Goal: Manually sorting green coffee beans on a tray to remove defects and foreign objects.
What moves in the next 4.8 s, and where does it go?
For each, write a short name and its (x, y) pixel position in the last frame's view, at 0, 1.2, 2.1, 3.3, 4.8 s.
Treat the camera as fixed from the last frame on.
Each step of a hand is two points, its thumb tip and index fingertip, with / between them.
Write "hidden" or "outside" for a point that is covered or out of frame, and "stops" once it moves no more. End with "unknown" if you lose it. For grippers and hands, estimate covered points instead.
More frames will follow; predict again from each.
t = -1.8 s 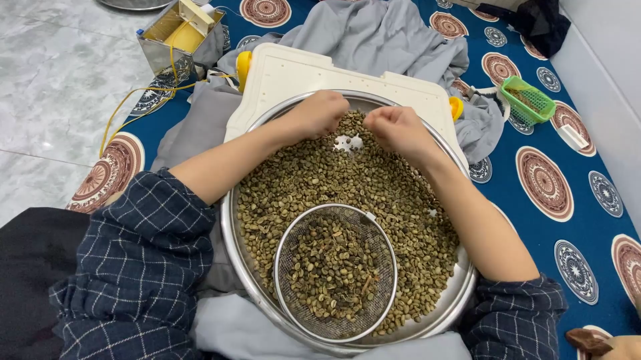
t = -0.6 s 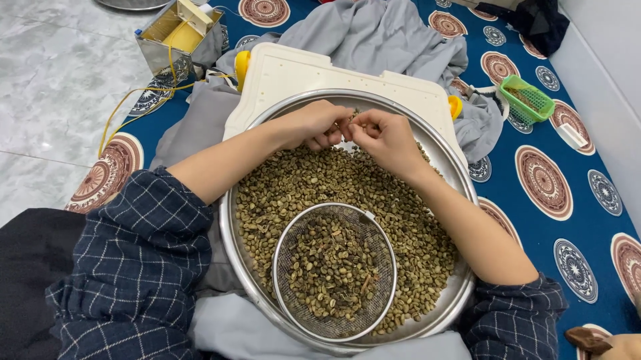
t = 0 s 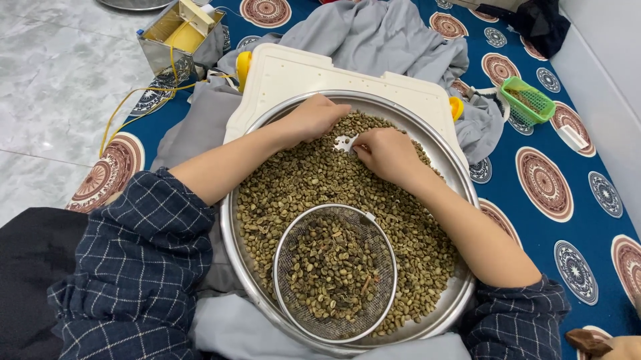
left hand: (350, 110)/(327, 128) (349, 106)/(333, 126) (345, 113)/(333, 126) (341, 124)/(333, 129) (337, 141)/(335, 142)
right hand: (361, 147)/(356, 143) (360, 141)/(362, 145) (355, 147)/(350, 144) (368, 135)/(364, 129) (361, 154)/(354, 147)

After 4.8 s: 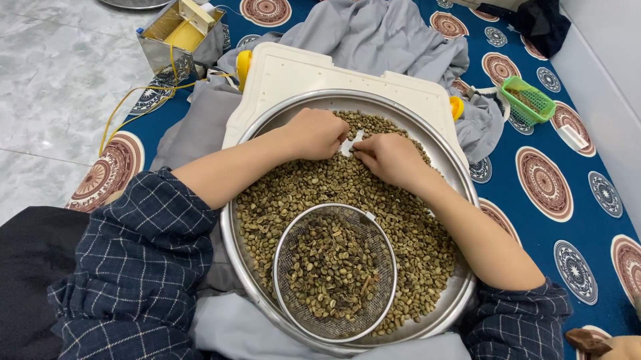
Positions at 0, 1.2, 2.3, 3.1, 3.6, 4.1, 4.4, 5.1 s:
left hand: (338, 141)/(336, 141) (359, 125)/(355, 124) (334, 98)/(335, 107) (333, 134)/(336, 142) (334, 128)/(338, 133) (333, 122)/(338, 125) (333, 123)/(339, 126) (350, 127)/(345, 126)
right hand: (363, 153)/(355, 147) (368, 126)/(364, 127) (384, 126)/(377, 117) (364, 139)/(361, 134) (364, 125)/(361, 129) (366, 134)/(362, 130) (357, 136)/(357, 135) (361, 125)/(356, 133)

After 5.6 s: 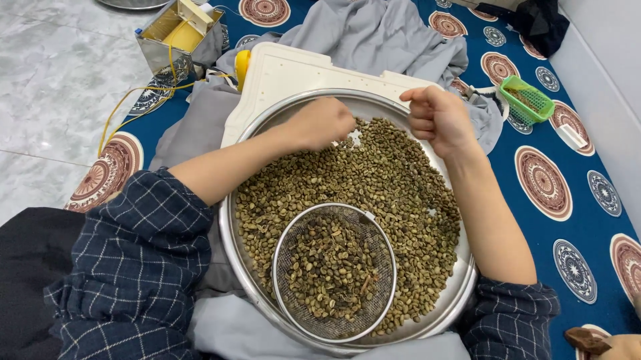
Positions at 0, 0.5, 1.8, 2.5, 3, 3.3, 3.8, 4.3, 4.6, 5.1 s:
left hand: (348, 119)/(342, 135) (408, 175)/(392, 172) (343, 104)/(337, 106) (347, 112)/(342, 112) (363, 129)/(356, 119) (365, 112)/(356, 114) (358, 104)/(347, 120) (359, 134)/(359, 136) (360, 135)/(357, 138) (362, 122)/(357, 127)
right hand: (417, 95)/(404, 96) (421, 82)/(413, 91) (365, 139)/(354, 129) (364, 140)/(370, 140) (365, 126)/(365, 135) (375, 113)/(370, 122) (392, 145)/(388, 145) (377, 154)/(379, 153) (384, 161)/(382, 156) (388, 130)/(378, 140)

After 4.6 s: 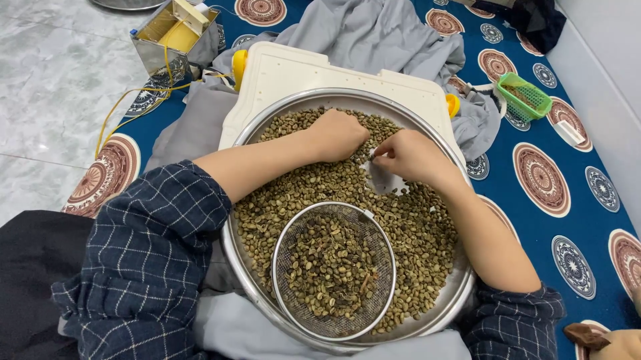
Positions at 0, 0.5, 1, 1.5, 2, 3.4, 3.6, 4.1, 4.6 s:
left hand: (358, 136)/(354, 138) (359, 123)/(354, 128) (357, 125)/(356, 142) (358, 126)/(357, 144) (358, 124)/(357, 141) (357, 132)/(360, 120) (343, 109)/(340, 102) (344, 129)/(342, 127) (338, 138)/(334, 138)
right hand: (381, 161)/(379, 156) (385, 131)/(375, 140) (380, 167)/(372, 156) (372, 156)/(366, 151) (392, 129)/(385, 133) (399, 128)/(391, 131) (397, 126)/(389, 129) (365, 137)/(358, 130) (353, 146)/(346, 139)

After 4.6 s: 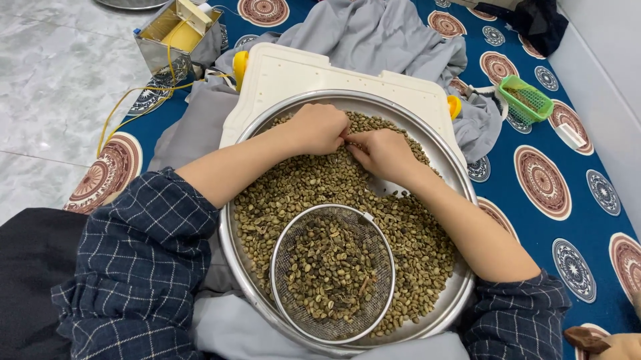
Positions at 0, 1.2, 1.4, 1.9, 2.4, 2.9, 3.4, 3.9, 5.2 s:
left hand: (340, 139)/(335, 139) (353, 131)/(348, 124) (354, 131)/(348, 125) (343, 109)/(338, 116) (350, 112)/(344, 128) (345, 115)/(348, 128) (344, 116)/(348, 124) (344, 116)/(345, 124) (338, 128)/(342, 128)
right hand: (355, 147)/(347, 139) (361, 130)/(356, 133) (360, 132)/(357, 133) (356, 146)/(351, 143) (362, 146)/(358, 142) (375, 116)/(373, 127) (357, 148)/(352, 142) (354, 140)/(354, 136) (360, 142)/(352, 137)

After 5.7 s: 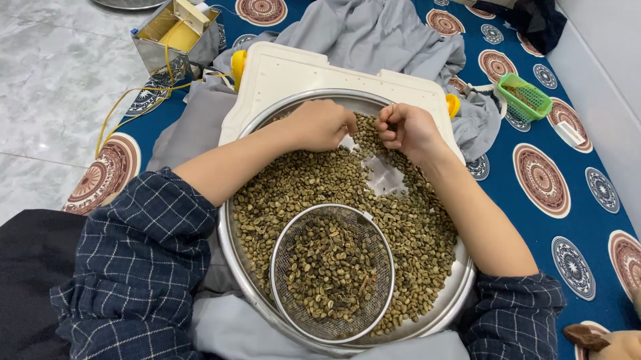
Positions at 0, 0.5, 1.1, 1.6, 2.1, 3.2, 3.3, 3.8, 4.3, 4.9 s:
left hand: (343, 129)/(350, 135) (334, 131)/(335, 128) (336, 135)/(337, 133) (369, 144)/(369, 137) (332, 121)/(330, 119) (342, 137)/(346, 137) (342, 140)/(346, 138) (353, 116)/(353, 123) (342, 111)/(345, 126) (338, 109)/(341, 121)
right hand: (390, 116)/(383, 115) (354, 141)/(348, 137) (353, 138)/(355, 136) (395, 108)/(390, 106) (378, 119)/(375, 117) (358, 138)/(356, 134) (360, 137)/(357, 134) (384, 116)/(381, 120) (350, 135)/(344, 124) (397, 101)/(393, 103)

